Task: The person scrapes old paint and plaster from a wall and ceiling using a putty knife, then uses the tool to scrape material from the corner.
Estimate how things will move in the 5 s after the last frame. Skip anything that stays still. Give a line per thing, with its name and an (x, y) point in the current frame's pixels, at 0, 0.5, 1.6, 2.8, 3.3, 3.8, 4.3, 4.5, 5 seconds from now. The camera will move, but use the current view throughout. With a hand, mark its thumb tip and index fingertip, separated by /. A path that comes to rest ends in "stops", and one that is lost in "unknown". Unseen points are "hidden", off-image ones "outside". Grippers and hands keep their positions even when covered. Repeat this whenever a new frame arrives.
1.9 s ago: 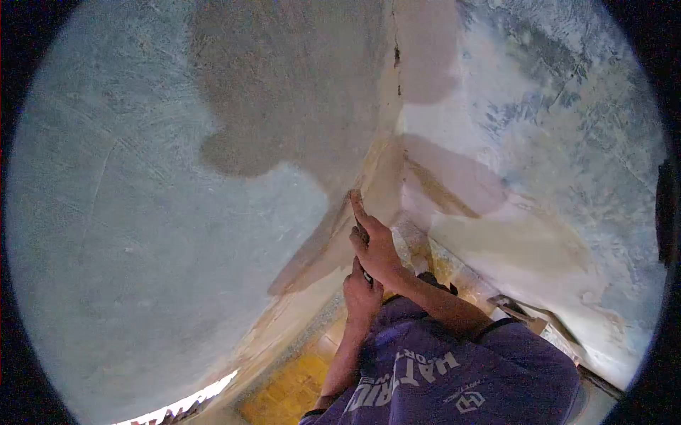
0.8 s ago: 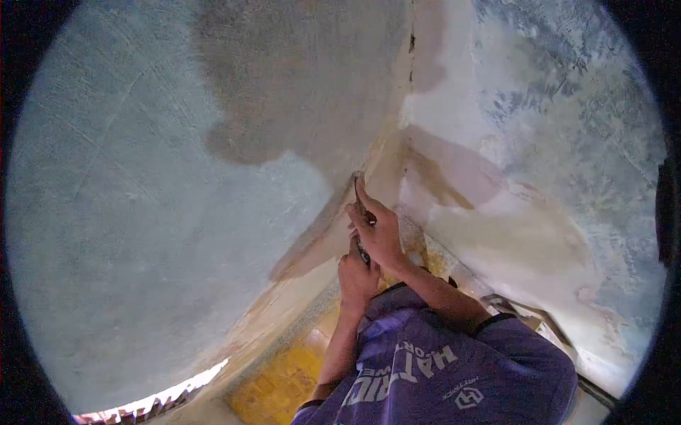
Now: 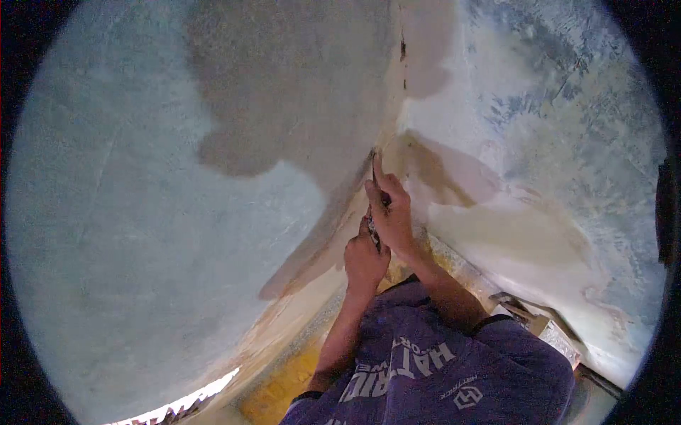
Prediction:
narrow putty knife with a paint-spattered blue handle: (373, 204) (365, 223) (388, 178) (362, 231) (392, 177) (386, 183) (360, 230) (358, 232) (366, 218)
left hand: (384, 238)/(365, 215) (380, 253)/(364, 239) (397, 217)/(378, 194) (380, 267)/(359, 251) (401, 216)/(378, 193) (397, 223)/(376, 201) (376, 262)/(354, 246) (376, 263)/(355, 248) (383, 256)/(361, 240)
right hand: (369, 186)/(375, 157) (357, 214)/(360, 185) (381, 162)/(388, 136) (353, 225)/(351, 198) (384, 164)/(391, 140) (381, 166)/(387, 139) (351, 221)/(356, 191) (351, 222)/(354, 193) (358, 210)/(362, 182)

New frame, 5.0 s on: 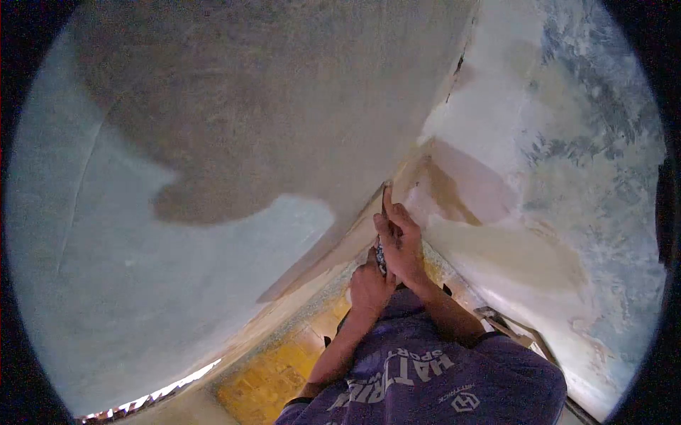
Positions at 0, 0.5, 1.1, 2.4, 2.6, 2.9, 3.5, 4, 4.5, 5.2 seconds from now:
narrow putty knife with a paint-spattered blue handle: (382, 227) (424, 175) (397, 209) (418, 174) (426, 169) (417, 179) (399, 225) (418, 204) (464, 146) (407, 220)
left hand: (392, 267)/(371, 247) (422, 221)/(408, 198) (403, 247)/(387, 232) (423, 211)/(405, 213) (436, 206)/(418, 205) (427, 214)/(411, 217) (414, 255)/(400, 263) (427, 234)/(413, 238) (471, 180)/(452, 183) (419, 249)/(406, 258)
right hand: (378, 219)/(386, 191) (421, 160)/(433, 133) (396, 197)/(405, 167) (425, 151)/(419, 174) (433, 141)/(427, 164) (424, 152)/(414, 174) (400, 193)/(400, 228) (421, 173)/(418, 203) (470, 110)/(465, 141) (409, 185)/(409, 223)

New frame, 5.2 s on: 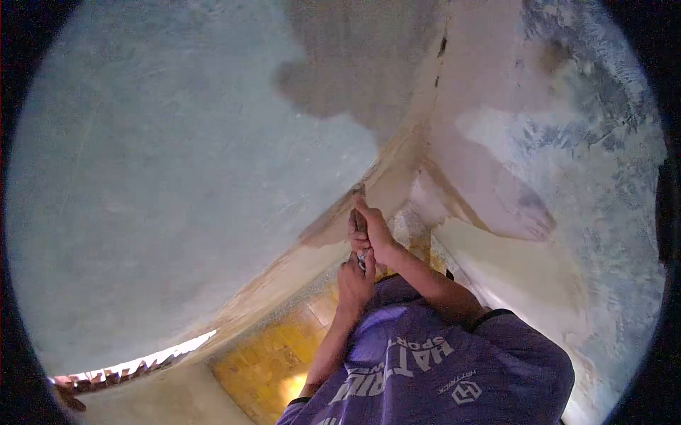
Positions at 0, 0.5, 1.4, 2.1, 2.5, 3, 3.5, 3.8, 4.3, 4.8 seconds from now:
narrow putty knife with a paint-spattered blue handle: (360, 225) (363, 220) (367, 220) (371, 210) (380, 206) (389, 202) (395, 231) (400, 238) (400, 287) (406, 315)
wide scraper with a gray handle: hidden hidden (349, 269) (339, 281) (346, 276) (363, 270) (373, 273) (380, 288) (366, 324) (342, 361)
left hand: (372, 252)/(363, 259) (376, 249)/(368, 257) (358, 262)/(357, 260) (346, 277)/(347, 270) (347, 280)/(352, 268) (369, 269)/(359, 261) (381, 274)/(371, 273) (388, 285)/(380, 288) (375, 324)/(361, 329) (348, 358)/(345, 360)
right hand: (359, 194)/(357, 229) (361, 187)/(362, 219) (367, 178)/(363, 214) (378, 163)/(373, 199) (385, 164)/(382, 201) (387, 164)/(382, 196) (391, 210)/(389, 213) (390, 229)/(393, 219) (386, 286)/(386, 278) (398, 308)/(396, 310)

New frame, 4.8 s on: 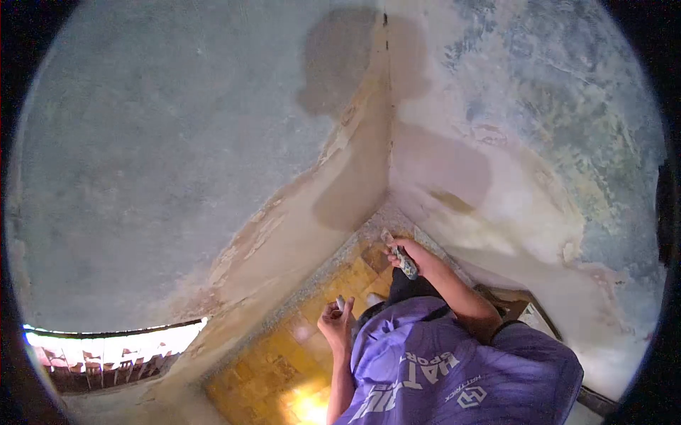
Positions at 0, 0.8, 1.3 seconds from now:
narrow putty knife with a paint-spattered blue handle: (399, 254) (381, 177) (351, 154)
wide scraper with a gray handle: (342, 306) (360, 271) (310, 250)
left hand: (348, 300)/(345, 307) (369, 267)/(366, 272) (313, 238)/(309, 246)
right hand: (390, 247)/(388, 251) (367, 160)/(363, 141) (342, 136)/(344, 120)

